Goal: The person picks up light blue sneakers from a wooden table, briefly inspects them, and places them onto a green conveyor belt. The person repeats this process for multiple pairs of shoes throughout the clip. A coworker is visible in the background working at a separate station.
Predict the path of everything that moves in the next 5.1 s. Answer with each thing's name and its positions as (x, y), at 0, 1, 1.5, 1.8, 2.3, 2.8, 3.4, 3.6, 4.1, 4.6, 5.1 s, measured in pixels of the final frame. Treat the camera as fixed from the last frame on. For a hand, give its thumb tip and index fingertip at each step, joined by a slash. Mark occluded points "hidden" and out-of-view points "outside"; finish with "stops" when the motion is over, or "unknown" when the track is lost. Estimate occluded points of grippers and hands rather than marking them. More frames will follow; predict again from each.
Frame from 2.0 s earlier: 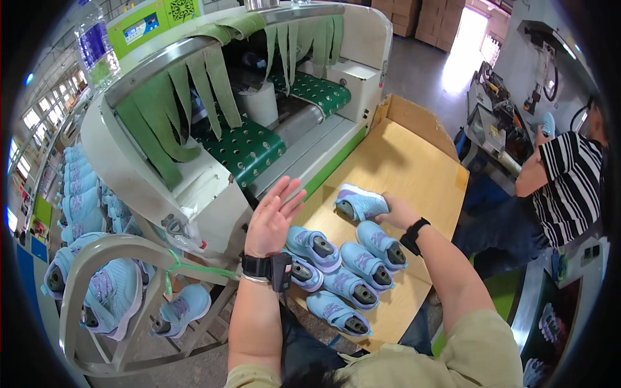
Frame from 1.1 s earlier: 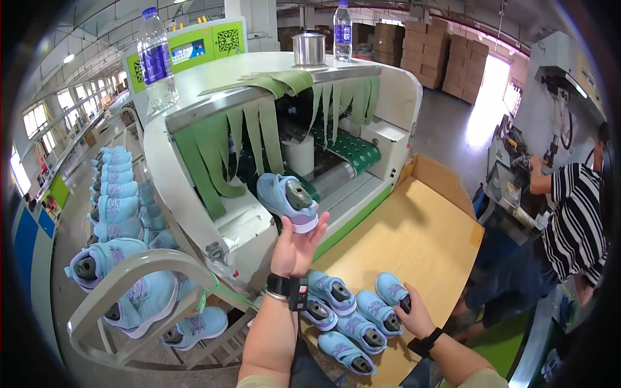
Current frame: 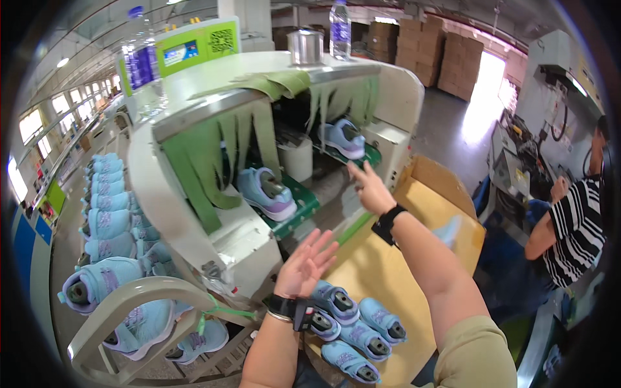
light blue sneaker: (446, 233) (418, 255) (414, 292) (399, 296) (397, 296) (394, 296) (390, 296) (397, 301) (397, 301) (397, 301) (400, 271)
light blue sneaker: hidden hidden hidden hidden hidden (397, 266) (397, 266) (397, 266) (399, 258) (328, 231) (283, 212)
left hand: (306, 246)/(319, 230) (316, 252)/(327, 239) (310, 253)/(322, 239) (309, 253)/(321, 238) (320, 259)/(328, 253) (318, 258)/(325, 252) (314, 259)/(321, 253) (316, 257)/(324, 252) (328, 260)/(338, 253) (296, 243)/(333, 234) (282, 234)/(307, 221)
right hand: (361, 189)/(350, 162) (425, 271)/(428, 252) (405, 300)/(413, 274) (396, 312)/(405, 290) unknown

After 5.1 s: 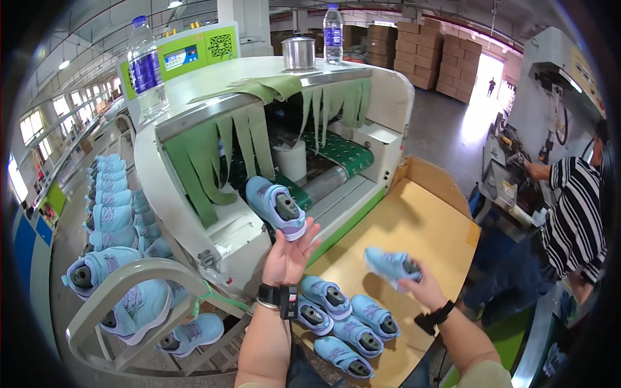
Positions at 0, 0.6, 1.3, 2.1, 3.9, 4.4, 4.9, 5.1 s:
light blue sneaker: (392, 267) (333, 139) (333, 139) (333, 139) (333, 139) hidden hidden hidden
light blue sneaker: (276, 207) (262, 184) (262, 184) (262, 184) hidden hidden hidden hidden
light blue sneaker: hidden hidden (393, 218) (395, 258) (256, 173) stops
left hand: (276, 229)/(301, 217) (283, 236)/(305, 226) (301, 247)/(316, 239) (322, 253)/(332, 245) (309, 248)/(319, 238) (332, 263)/(340, 258) stops
right hand: (401, 283)/(409, 260) (362, 192)/(353, 169) (394, 305)/(396, 286) (394, 234)/(397, 236) (352, 209)/(355, 179) (380, 345)/(385, 320) (384, 278)/(388, 258) (382, 239)/(391, 223)

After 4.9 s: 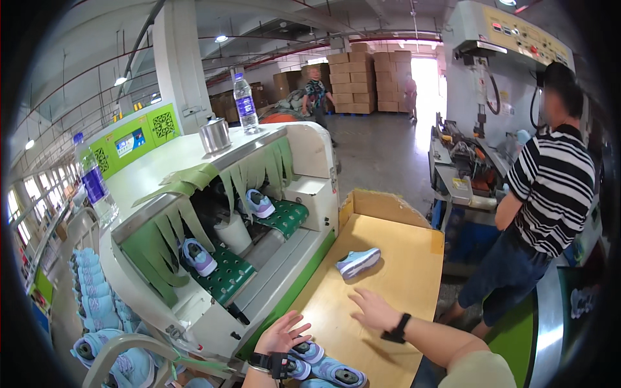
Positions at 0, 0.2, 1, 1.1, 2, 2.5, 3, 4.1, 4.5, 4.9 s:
light blue sneaker: (358, 262) (358, 262) (350, 327) (346, 346) (344, 349) (344, 348) (344, 349) (352, 351) stops
light blue sneaker: hidden hidden hidden hidden (340, 289) (340, 289) (340, 289) (335, 283) (368, 287) (366, 330)
left hand: (287, 317)/(298, 313) (288, 314)/(300, 310) (278, 313)/(289, 307) stops
right hand: (351, 315)/(350, 296) (342, 279)/(347, 262) (362, 337)/(351, 320) (359, 356)/(350, 342) (348, 360)/(351, 344) (348, 359)/(351, 343) (348, 359)/(350, 344) (330, 306)/(335, 284) (373, 294)/(380, 280) (375, 344)/(377, 325)

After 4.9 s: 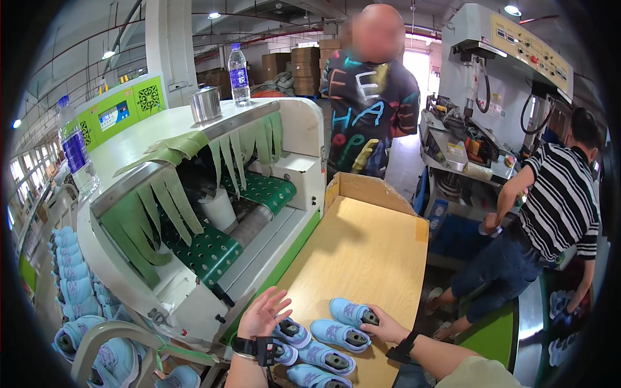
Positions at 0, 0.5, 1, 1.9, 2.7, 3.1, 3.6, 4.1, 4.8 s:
light blue sneaker: (340, 335) (340, 335) (340, 335) (340, 335) (260, 183) (229, 231) (229, 194) stops
light blue sneaker: (353, 313) (353, 313) (353, 314) (259, 270) (187, 231) stops
light blue sneaker: (490, 229) (490, 229) (490, 229) (490, 229) (490, 229) (490, 229) (490, 229) (324, 279) (329, 290)
left hand: (265, 296)/(274, 289) (263, 295)/(274, 289) (263, 296)/(273, 289) (249, 286)/(274, 269) (228, 276)/(234, 258) (255, 282)/(263, 267) (254, 285)/(261, 273) (258, 289)/(267, 278) (259, 290)/(268, 281)
right hand: (361, 328)/(363, 309) (361, 327)/(363, 308) (361, 327)/(363, 307) (343, 328)/(339, 303) (279, 186)/(290, 165) (271, 235)/(278, 204) (265, 196)/(253, 172) (327, 274)/(332, 257) (343, 239)/(365, 203)

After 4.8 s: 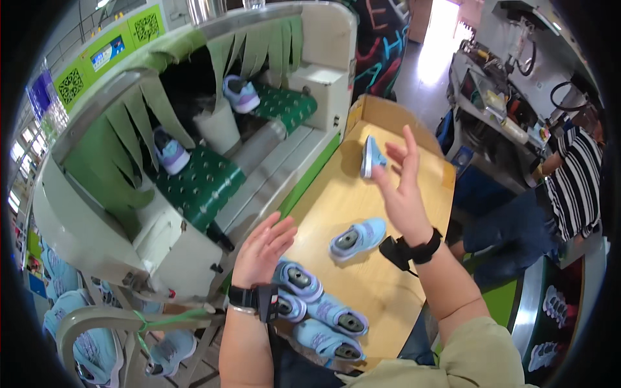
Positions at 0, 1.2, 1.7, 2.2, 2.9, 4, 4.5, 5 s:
light blue sneaker: (357, 239) (312, 219) (314, 222) (301, 218) (308, 221) (370, 292) stops
light blue sneaker: hidden (487, 193) hidden hidden hidden (327, 229) (379, 244) (405, 265)
left hand: (265, 231)/(276, 217) (319, 245)/(295, 214) (306, 242)/(284, 214) (295, 239)/(270, 213) (320, 252)/(287, 211) (292, 233)/(293, 223) (276, 233)/(278, 224) (265, 229)/(268, 220)
right hand: (382, 171)/(414, 129) (326, 256)/(327, 235) (337, 261)/(371, 202) (315, 284)/(314, 248) (333, 258)/(349, 210) (315, 228)/(326, 197) (408, 255)/(376, 252) (402, 287)/(403, 261)

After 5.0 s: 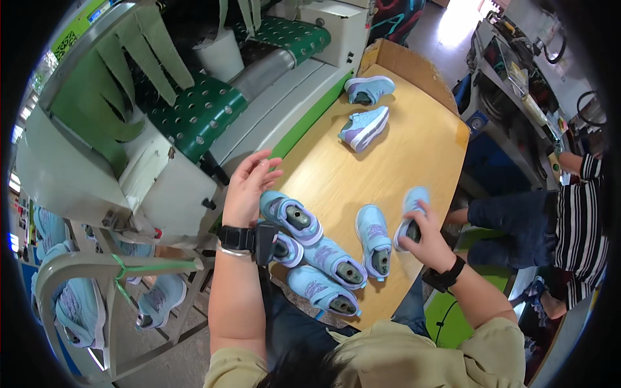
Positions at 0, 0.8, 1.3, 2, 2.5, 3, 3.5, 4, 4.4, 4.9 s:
light blue sneaker: (369, 89) (369, 89) (369, 89) (369, 89) (369, 89) (369, 89) (369, 89) (369, 89) (362, 95) (329, 171)
light blue sneaker: (411, 217) (397, 230) (397, 230) (337, 6) (255, 15) (255, 15) (255, 15) (255, 15) (255, 15) hidden
light blue sneaker: (365, 128) (384, 120) (256, 137) (183, 107) (165, 86) stops
light blue sneaker: hidden hidden hidden (533, 169) (533, 169) (381, 143) (421, 188) (396, 234) stops
left hand: (265, 161)/(270, 153) (286, 168)/(292, 160) (244, 151)/(289, 134) (206, 139)/(238, 117) (235, 153)/(261, 136) (250, 148)/(272, 135) (251, 150)/(272, 138) (252, 159)/(268, 146) (260, 161)/(271, 147) (311, 173)/(296, 158)
right hand: (404, 241)/(409, 213) (371, 137)/(368, 120) (397, 226)/(408, 190) (363, 39)/(376, 2) (354, 76)/(356, 58) (380, 162)/(394, 130) (421, 206)/(423, 187) (370, 116)/(372, 100) (344, 106)/(350, 97) (322, 218)/(325, 152)

